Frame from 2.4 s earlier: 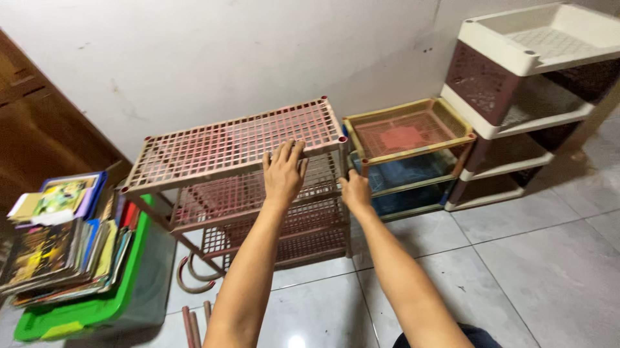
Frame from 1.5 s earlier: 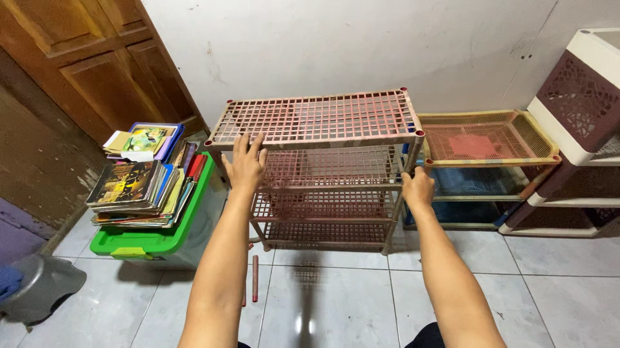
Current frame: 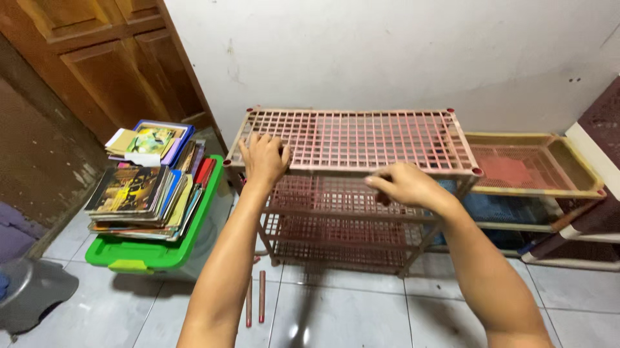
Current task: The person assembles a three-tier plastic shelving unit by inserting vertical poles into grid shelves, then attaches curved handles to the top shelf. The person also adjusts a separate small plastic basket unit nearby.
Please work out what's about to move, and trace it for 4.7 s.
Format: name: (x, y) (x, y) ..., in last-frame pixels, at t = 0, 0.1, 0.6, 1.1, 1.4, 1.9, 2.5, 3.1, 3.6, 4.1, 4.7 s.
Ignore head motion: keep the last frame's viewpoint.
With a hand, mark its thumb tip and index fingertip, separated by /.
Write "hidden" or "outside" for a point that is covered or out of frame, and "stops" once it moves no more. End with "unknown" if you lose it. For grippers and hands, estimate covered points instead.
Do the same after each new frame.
pink plastic shelving unit: (347, 189) (345, 188) (347, 175) (343, 185) stops
pink grid shelf panel: hidden hidden (282, 105) (280, 114) (279, 118) (279, 117) (281, 119) (292, 97) (323, 60) (355, 24) (358, 23)
left hand: (287, 147)/(280, 146) (287, 146)/(279, 145) (288, 145)/(292, 133) (283, 162)/(289, 145) (282, 161)/(289, 143) (284, 152)/(291, 138) (283, 153)/(288, 139) (284, 147)/(289, 139) (289, 146)/(292, 136) (291, 135)/(290, 129) (303, 122)/(292, 112)
right hand: (369, 181)/(374, 185) (350, 155)/(358, 163) (307, 99)/(309, 97) (304, 109)/(303, 104) (305, 119)/(298, 104) (305, 124)/(300, 112) (306, 129)/(310, 123) (321, 81)/(318, 72) (382, 37)/(381, 19) (471, 10)/outside (490, 65)/(491, 54)

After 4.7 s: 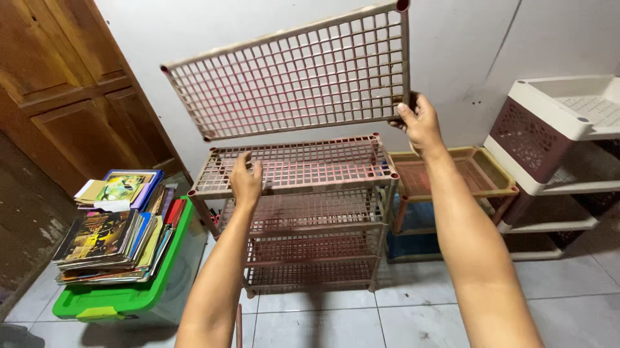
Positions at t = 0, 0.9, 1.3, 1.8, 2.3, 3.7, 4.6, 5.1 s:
pink grid shelf panel: (295, 77) (280, 112) (283, 128) (281, 145) (285, 149) (305, 151) (308, 160) (314, 162)
left hand: (258, 157)/(249, 149) (254, 145)/(253, 143) (255, 149)/(253, 148) (254, 157)/(253, 155) (253, 165)/(256, 174) (289, 164)/(288, 157) (279, 176)/(274, 170) (273, 185)/(270, 175)
right hand: (400, 104)/(400, 96) (407, 142)/(403, 133) (395, 160)/(400, 139) (388, 165)/(391, 148) (385, 168)/(387, 151) (344, 213)/(353, 200) (322, 234)/(330, 213) (328, 250)/(328, 238)

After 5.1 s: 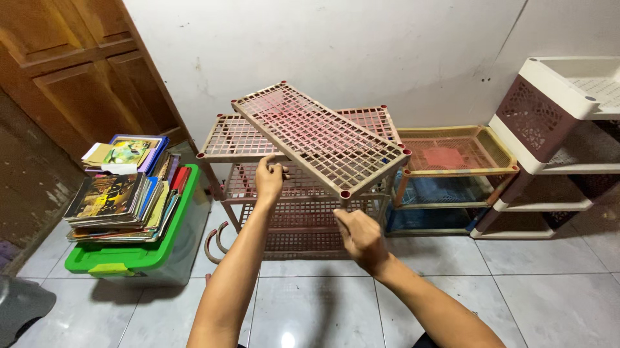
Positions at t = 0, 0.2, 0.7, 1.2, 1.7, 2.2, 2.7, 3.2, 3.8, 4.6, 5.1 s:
reddish-pink plastic pole: hidden hidden (237, 285) (237, 285) (246, 288) (247, 296) (244, 288) (240, 265) (233, 194) (389, 121) (393, 124)
dusty brown plastic pole: hidden hidden (228, 291) (228, 291) (228, 291) (238, 291) (235, 285) (230, 264) (221, 196) (339, 120) (351, 110)
brownish-pink plastic pole: hidden hidden hidden (217, 298) (222, 303) (242, 302) (238, 295) (230, 271) (217, 199) (326, 123) (340, 115)
light pink plastic pole: hidden hidden hidden (210, 292) (217, 295) (236, 297) (233, 292) (223, 270) (206, 194) (310, 114) (326, 109)
left hand: (279, 159)/(276, 149) (269, 167)/(272, 162) (225, 231)/(229, 229) (205, 273)/(201, 273) (230, 298)/(216, 300) (245, 299)/(242, 305) (245, 293)/(243, 290) (239, 272)/(240, 266) (230, 201)/(230, 198) (332, 123)/(337, 120) (346, 111)/(348, 110)
right hand: (336, 220)/(337, 208) (311, 232)/(304, 220) (263, 259)/(263, 249) (248, 281)/(249, 278) (245, 293)/(253, 284) (247, 299)/(247, 298) (247, 291)/(248, 290) (242, 266)/(241, 265) (239, 199)/(238, 192) (386, 119)/(390, 122) (391, 126)/(388, 135)

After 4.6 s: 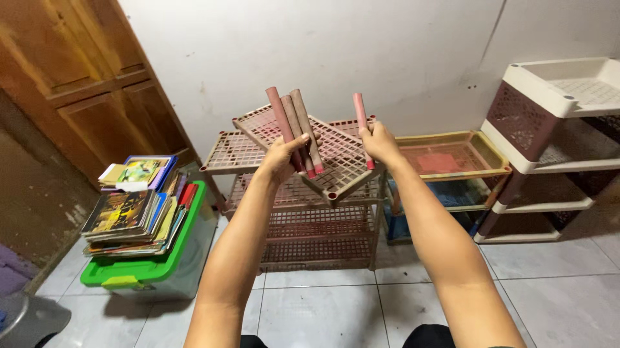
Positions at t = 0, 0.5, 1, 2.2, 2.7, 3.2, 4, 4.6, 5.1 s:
reddish-pink plastic pole: (363, 130) (366, 133) (381, 118) (384, 86) (375, 88) stops
dusty brown plastic pole: (306, 130) (323, 122) (343, 108) (357, 103) (357, 104) (357, 104) (358, 104) (371, 103) (397, 111)
brownish-pink plastic pole: (298, 134) (315, 127) (334, 114) (350, 109) (349, 110) (349, 111) (350, 110) (362, 108) (366, 118)
light pink plastic pole: (285, 128) (303, 123) (324, 106) (341, 104) (340, 105) (341, 105) (341, 105) (353, 103) (357, 112)
left hand: (306, 135)/(313, 132) (323, 124)/(326, 123) (341, 110)/(345, 113) (357, 111)/(354, 113) (356, 112)/(355, 113) (356, 112)/(354, 113) (358, 112)/(356, 113) (369, 109)/(367, 110) (375, 118)/(375, 120)
right hand: (362, 129)/(368, 132) (367, 135)/(367, 144) (382, 118)/(375, 124) (382, 94)/(385, 92) (372, 98)/(380, 93) (371, 99)/(378, 99) (369, 105)/(376, 103) (369, 127)/(370, 120) (388, 131)/(384, 133)

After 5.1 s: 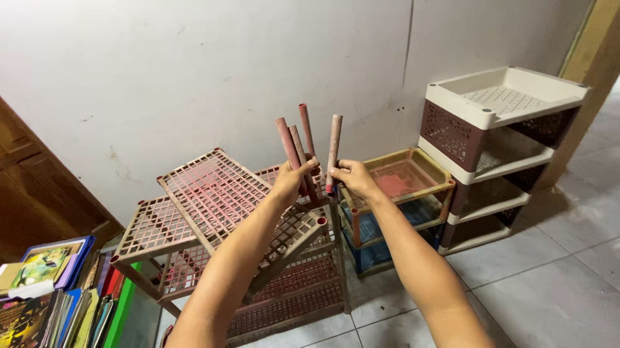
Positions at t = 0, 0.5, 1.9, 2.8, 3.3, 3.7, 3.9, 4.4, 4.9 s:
dusty brown plastic pole: (333, 153) (330, 158) (323, 165) (324, 165) (328, 162) (328, 166) (328, 166) (333, 162) (332, 171)
brownish-pink plastic pole: (302, 161) (301, 167) (307, 167) (307, 169) (307, 169) (308, 170) (308, 169) (275, 161) (196, 187)
light pink plastic pole: (292, 156) (292, 162) (297, 164) (298, 164) (296, 163) (297, 163) (297, 163) (261, 154) (176, 182)
left hand: (313, 159)/(314, 160) (309, 168)/(310, 168) (318, 168)/(320, 166) (317, 170)/(320, 167) (315, 172)/(319, 171) (316, 171)/(318, 170) (318, 169)/(320, 167) (284, 160)/(282, 153) (203, 184)/(208, 171)
right hand: (330, 169)/(327, 171) (329, 175)/(326, 173) (328, 184)/(328, 174) (326, 187)/(331, 179) (325, 184)/(333, 183) (325, 188)/(335, 185) (325, 186)/(336, 181) (329, 187)/(344, 184) (234, 197)/(235, 187)

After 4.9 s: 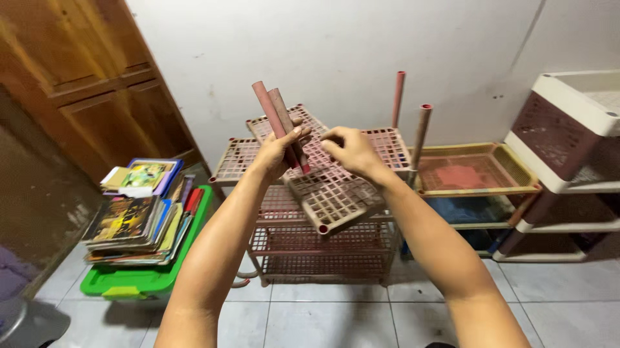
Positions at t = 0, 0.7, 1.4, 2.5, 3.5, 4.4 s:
brownish-pink plastic pole: (290, 130) (235, 130) (242, 104) (232, 111) (228, 114) (224, 117)
light pink plastic pole: (275, 123) (195, 145) (205, 156) (213, 159) stops
left hand: (298, 129)/(301, 120) (220, 148)/(220, 142) (223, 166)/(219, 156) (228, 170)/(227, 163) stops
right hand: (324, 145)/(324, 137) (239, 149)/(242, 148) (239, 119)/(242, 119) (232, 124)/(236, 118) (228, 129)/(235, 120) (228, 131)/(230, 124)

